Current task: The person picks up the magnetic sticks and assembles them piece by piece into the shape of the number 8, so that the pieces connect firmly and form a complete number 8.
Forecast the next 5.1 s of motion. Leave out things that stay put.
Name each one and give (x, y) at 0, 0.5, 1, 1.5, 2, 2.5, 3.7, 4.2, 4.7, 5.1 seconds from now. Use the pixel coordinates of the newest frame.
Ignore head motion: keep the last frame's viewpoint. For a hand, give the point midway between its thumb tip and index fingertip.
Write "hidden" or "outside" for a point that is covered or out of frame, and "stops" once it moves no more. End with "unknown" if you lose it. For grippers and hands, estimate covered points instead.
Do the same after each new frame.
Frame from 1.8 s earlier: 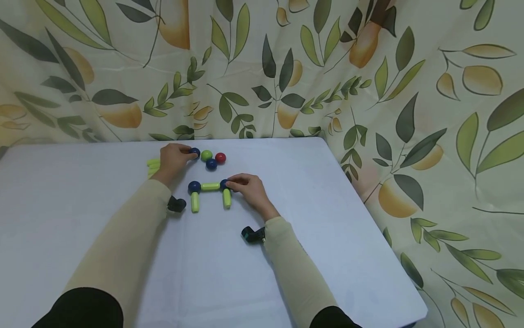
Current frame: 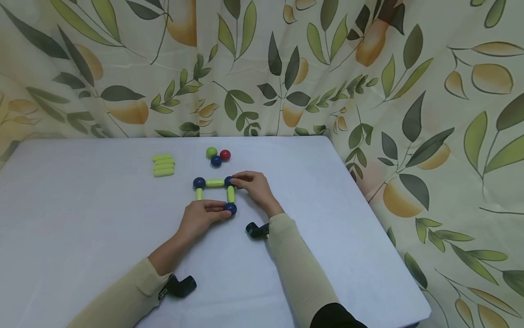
red magnetic ball: (225, 156) (225, 156) (225, 156) (225, 156) (225, 156) (225, 156) (225, 156) (226, 156) (230, 162) (235, 169)
left hand: (238, 208) (238, 209) (206, 188) (208, 196) stops
right hand: (241, 178) (241, 178) (241, 179) (241, 179) (241, 179) (241, 179) (236, 152) (235, 154) (241, 159) (247, 168)

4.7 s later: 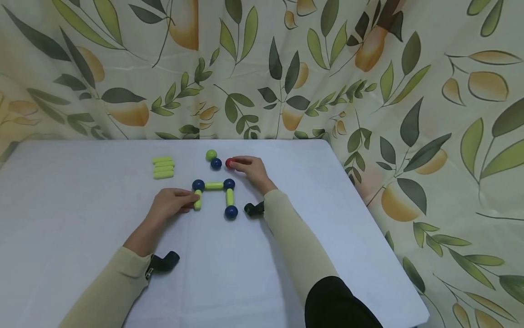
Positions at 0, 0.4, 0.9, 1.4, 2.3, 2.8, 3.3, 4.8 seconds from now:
red magnetic ball: (230, 164) (235, 172) (240, 181) (232, 185) (205, 207) (201, 211) (199, 214) (197, 213)
right hand: (241, 162) (247, 170) (250, 179) (243, 183) (216, 206) (211, 211) (209, 213) (240, 195)

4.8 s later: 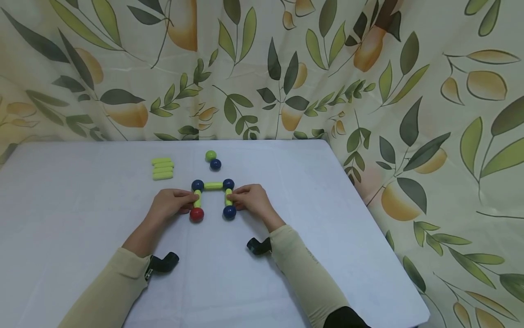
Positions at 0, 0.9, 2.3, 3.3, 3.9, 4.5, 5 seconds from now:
lime green magnetic stick: (163, 176) (163, 176) (165, 177) (164, 179) (169, 188) (173, 196) (183, 201)
left hand: (205, 197) (194, 187) (167, 178) (167, 178) (172, 187) (178, 195) (191, 201)

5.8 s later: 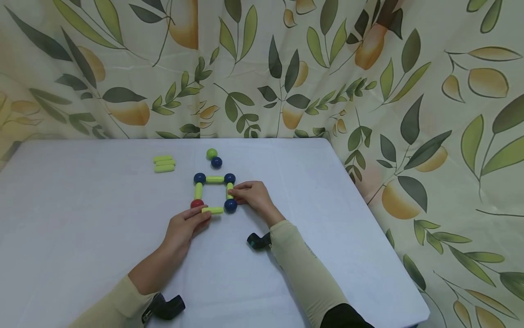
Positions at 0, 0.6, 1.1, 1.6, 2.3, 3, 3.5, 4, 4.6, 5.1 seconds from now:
left hand: (218, 209) (221, 205) (204, 202) (204, 189) (204, 192) (205, 192) (204, 192) (204, 192) (204, 191) (196, 185)
right hand: (240, 190) (240, 190) (241, 190) (241, 190) (241, 200) (241, 202) (240, 201) (240, 201) (240, 189) (237, 187)

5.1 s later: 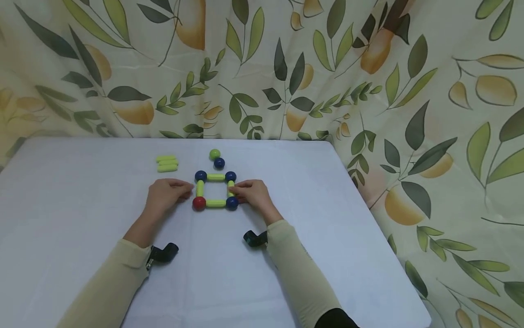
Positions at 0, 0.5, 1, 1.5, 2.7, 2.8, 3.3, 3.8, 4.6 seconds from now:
lime green magnetic stick: (167, 168) (167, 168) (168, 168) (167, 177) (174, 191) (176, 193) (183, 211) (196, 220) (205, 220)
left hand: (199, 185) (167, 166) (170, 171) (171, 180) (183, 191) (184, 193) (192, 211) (206, 221) (213, 220)

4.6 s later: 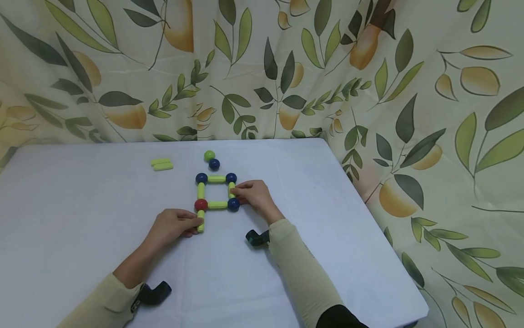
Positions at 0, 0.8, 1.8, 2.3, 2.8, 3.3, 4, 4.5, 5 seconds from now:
green magnetic ball: (209, 156) (209, 156) (209, 156) (195, 169) (185, 191) (188, 219) (201, 236) stops
left hand: (209, 221) (204, 169) (216, 154) (201, 167) (193, 189) (197, 216) (210, 236) (211, 236) (197, 198)

